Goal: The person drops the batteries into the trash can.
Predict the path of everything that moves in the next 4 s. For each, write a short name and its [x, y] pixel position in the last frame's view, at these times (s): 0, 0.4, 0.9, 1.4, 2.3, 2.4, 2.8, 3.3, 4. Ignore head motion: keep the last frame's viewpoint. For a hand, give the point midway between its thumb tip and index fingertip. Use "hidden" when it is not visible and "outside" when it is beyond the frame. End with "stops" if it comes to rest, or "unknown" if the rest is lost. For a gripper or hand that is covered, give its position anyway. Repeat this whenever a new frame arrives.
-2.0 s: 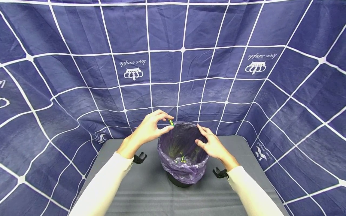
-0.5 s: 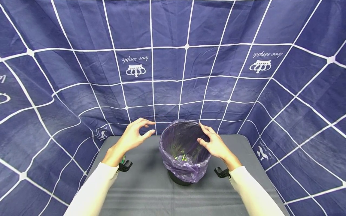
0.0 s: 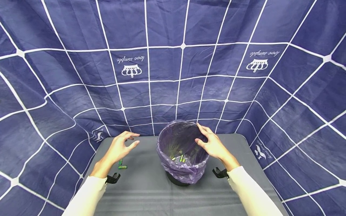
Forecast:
small green and yellow battery: [121, 162] [121, 162] hidden hidden [118, 162] [118, 162] [118, 162] [119, 158] [126, 148]
left hand: [135, 140] [127, 147] [119, 157] [118, 164] [116, 164] [116, 164] [116, 164] [117, 160] [125, 149]

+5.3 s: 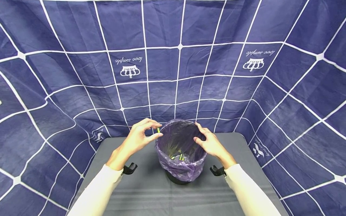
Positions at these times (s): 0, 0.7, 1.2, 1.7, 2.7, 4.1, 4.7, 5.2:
small green and yellow battery: [158, 130] [170, 126] hidden hidden hidden hidden hidden hidden
left hand: [159, 132] [171, 129] [167, 130] [156, 133] [132, 149] [120, 173] stops

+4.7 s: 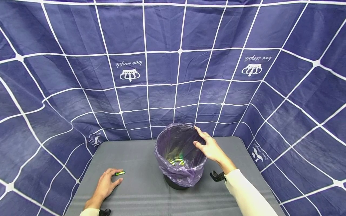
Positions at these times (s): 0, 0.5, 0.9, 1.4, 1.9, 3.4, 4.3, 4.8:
small green and yellow battery: [120, 173] [122, 175] [122, 175] [124, 169] [130, 157] [153, 133] [168, 128] hidden
left hand: [118, 178] [118, 178] [119, 179] [121, 170] [128, 158] [153, 135] [169, 130] [169, 132]

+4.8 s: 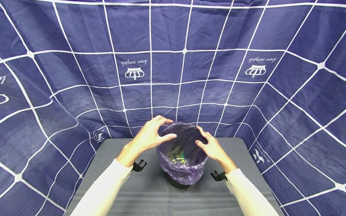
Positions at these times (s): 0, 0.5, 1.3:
left hand: [172, 131] [169, 131] [161, 135]

